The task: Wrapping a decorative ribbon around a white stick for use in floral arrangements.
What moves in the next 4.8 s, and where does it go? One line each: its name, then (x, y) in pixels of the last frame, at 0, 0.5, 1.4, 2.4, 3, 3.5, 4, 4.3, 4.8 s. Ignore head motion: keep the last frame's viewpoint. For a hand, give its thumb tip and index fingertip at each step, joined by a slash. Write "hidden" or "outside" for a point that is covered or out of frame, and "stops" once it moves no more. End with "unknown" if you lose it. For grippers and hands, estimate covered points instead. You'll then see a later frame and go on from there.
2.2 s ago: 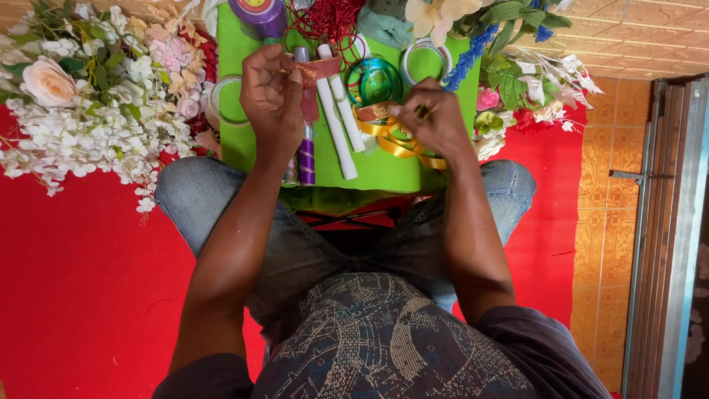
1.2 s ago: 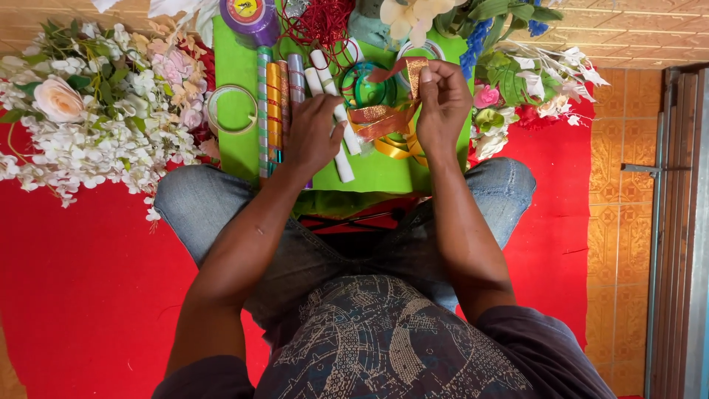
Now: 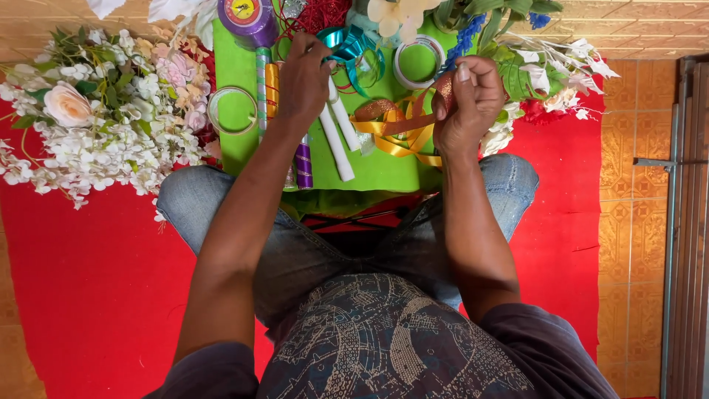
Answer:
white stick: (340, 111) (340, 111) (332, 94) (303, 69) (263, 61) (267, 63) (245, 73) (229, 84) (251, 79)
shiny teal ribbon: (351, 50) (356, 77) (356, 77) (356, 77) (356, 77) (356, 77) (356, 77) (354, 83) (376, 82)
copper glitter ribbon: (404, 113) (395, 114) (390, 104) (395, 108) (373, 109) (382, 93) (379, 109) (377, 119) (373, 137)
thin green ribbon: (366, 73) (366, 73) (366, 73) (366, 73) (366, 73) (366, 73) (366, 73) (366, 73) (329, 97)
left hand: (334, 63)/(328, 56) (324, 75)/(330, 51) (356, 111)/(333, 119) (309, 90)/(303, 97) (299, 73)/(292, 62) (304, 73)/(298, 61) (301, 76)/(299, 65) (300, 75)/(298, 64) (307, 79)/(305, 56)
right hand: (463, 69)/(458, 70) (446, 71)/(446, 69) (432, 72)/(432, 70) (437, 72)/(437, 69) (394, 83)/(388, 81) (386, 109)/(386, 105) (368, 102)/(371, 82) (382, 91)/(381, 75) (403, 85)/(412, 62)

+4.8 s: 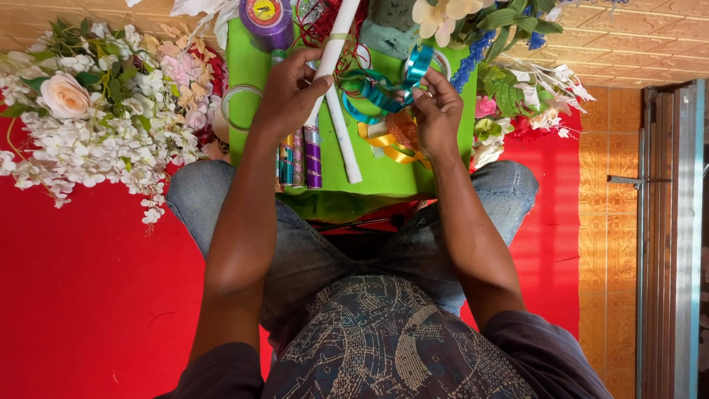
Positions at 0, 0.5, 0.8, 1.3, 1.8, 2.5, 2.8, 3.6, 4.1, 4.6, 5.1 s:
white stick: (331, 55) (335, 75) (341, 92) (333, 122) (307, 68) (258, 59) (154, 70) (208, 41) (219, 32) (335, 75) (348, 91)
shiny teal ribbon: (393, 86) (392, 90) (388, 100) (388, 98) (378, 97) (338, 77) (302, 53) (349, 90) (414, 96) (438, 98) (384, 118)
thin green ribbon: (360, 93) (369, 90) (371, 101) (379, 102) (372, 113) (367, 108) hidden hidden hidden hidden hidden
left hand: (331, 79)/(329, 57) (335, 92)/(334, 53) (350, 117)/(340, 58) (331, 132)/(336, 89) (326, 83)/(320, 80) (307, 64)/(283, 58) (252, 83)/(201, 63) (282, 63)/(248, 56) (276, 40)/(256, 40) (362, 89)/(340, 84) (377, 83)/(368, 93)
right hand: (415, 92)/(425, 71) (411, 99)/(413, 75) (401, 102)/(402, 89) (399, 99)/(396, 85) (390, 103)/(392, 77) (406, 100)/(393, 85) (408, 87)/(398, 77) (436, 58)/(441, 43) (496, 56)/(490, 63) (513, 71)/(495, 92) (417, 100)/(417, 117)

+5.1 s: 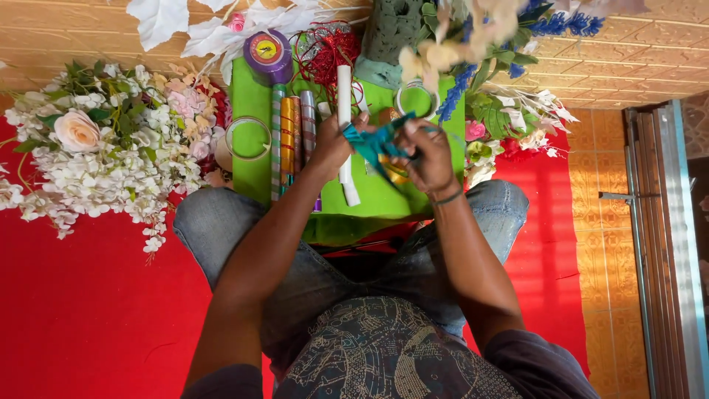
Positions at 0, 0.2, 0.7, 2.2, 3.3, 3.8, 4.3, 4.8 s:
white stick: (345, 120) (347, 120) (308, 105) (336, 107) (311, 96) (321, 101) stops
shiny teal ribbon: (379, 144) (371, 166) (395, 131) (384, 140) (357, 140) (360, 146) (355, 142) (354, 141)
left hand: (371, 112)/(364, 122) (373, 117)/(364, 127) (328, 94)/(323, 101) (354, 123)/(346, 120) (333, 103)/(322, 105) (350, 110)/(335, 114) (349, 115)/(342, 120) (350, 111)/(349, 130)
right hand: (409, 127)/(410, 143) (366, 157)/(377, 162) (431, 125)/(431, 109) (404, 131)/(406, 115) (376, 132)/(378, 135) (391, 119)/(388, 106) (389, 121)/(383, 117) (383, 124)/(379, 116)

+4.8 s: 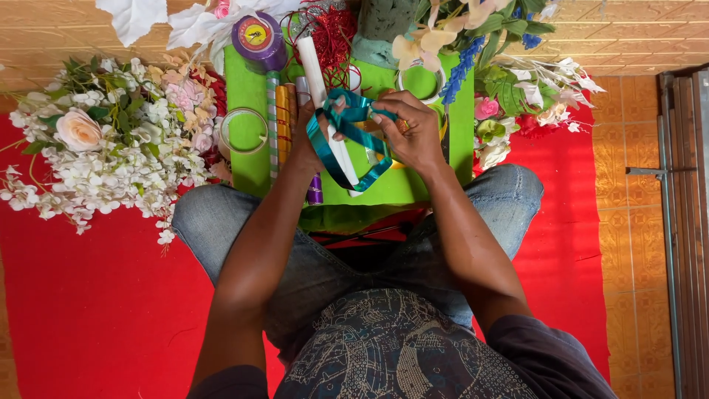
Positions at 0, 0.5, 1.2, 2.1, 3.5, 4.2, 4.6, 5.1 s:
white stick: (318, 91) (321, 93) (322, 95) (324, 98) (314, 97) (325, 104) (329, 107) (325, 103)
left hand: (343, 100)/(344, 120) (352, 106)/(344, 106) (348, 102)/(346, 111) (356, 109)/(345, 108) (341, 102)/(331, 103) (353, 106)/(343, 108) (360, 110)/(349, 110) (351, 108)/(338, 111)
right hand: (376, 113)/(372, 105) (377, 114)/(371, 108) (375, 112)/(369, 107) (375, 112)/(374, 112) (389, 104)/(383, 106) (373, 113)/(371, 112) stops

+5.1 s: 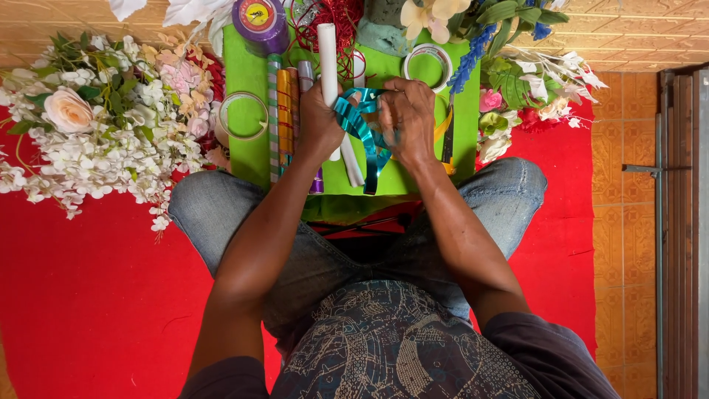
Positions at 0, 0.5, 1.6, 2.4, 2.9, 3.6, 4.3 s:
white stick: (330, 89) (331, 88) (332, 88) (336, 91) (344, 86) (337, 86) (348, 88)
left hand: (357, 95)/(343, 98) (360, 88)/(349, 96) (365, 100)/(351, 95) (369, 103)/(354, 103) (366, 105)/(355, 100) (362, 107)/(349, 101) (370, 112)/(355, 104)

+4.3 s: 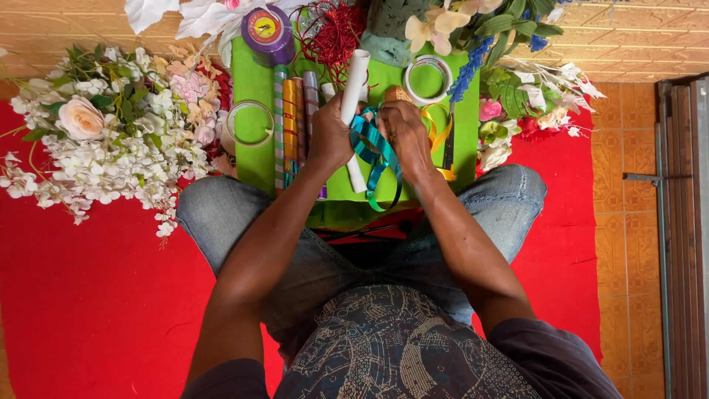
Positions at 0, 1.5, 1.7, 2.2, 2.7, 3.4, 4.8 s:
white stick: (351, 98) (338, 93) (342, 94) (346, 95) (344, 94) (333, 90) (336, 91)
shiny teal ribbon: (373, 144) (363, 129) (364, 130) (366, 133) stops
thin green ribbon: (383, 191) (381, 175) stops
left hand: (372, 120)/(357, 113) (356, 122)/(347, 107) (361, 124)/(350, 109) (367, 121)/(352, 111) (359, 111)/(348, 109) (357, 107)/(342, 103) (355, 114)/(343, 103)
right hand: (380, 116)/(379, 119) (378, 114)/(377, 110) (379, 114)/(376, 112) (381, 112)/(376, 113) (385, 115)/(380, 117) (401, 104)/(398, 106) (450, 106)/(443, 102)

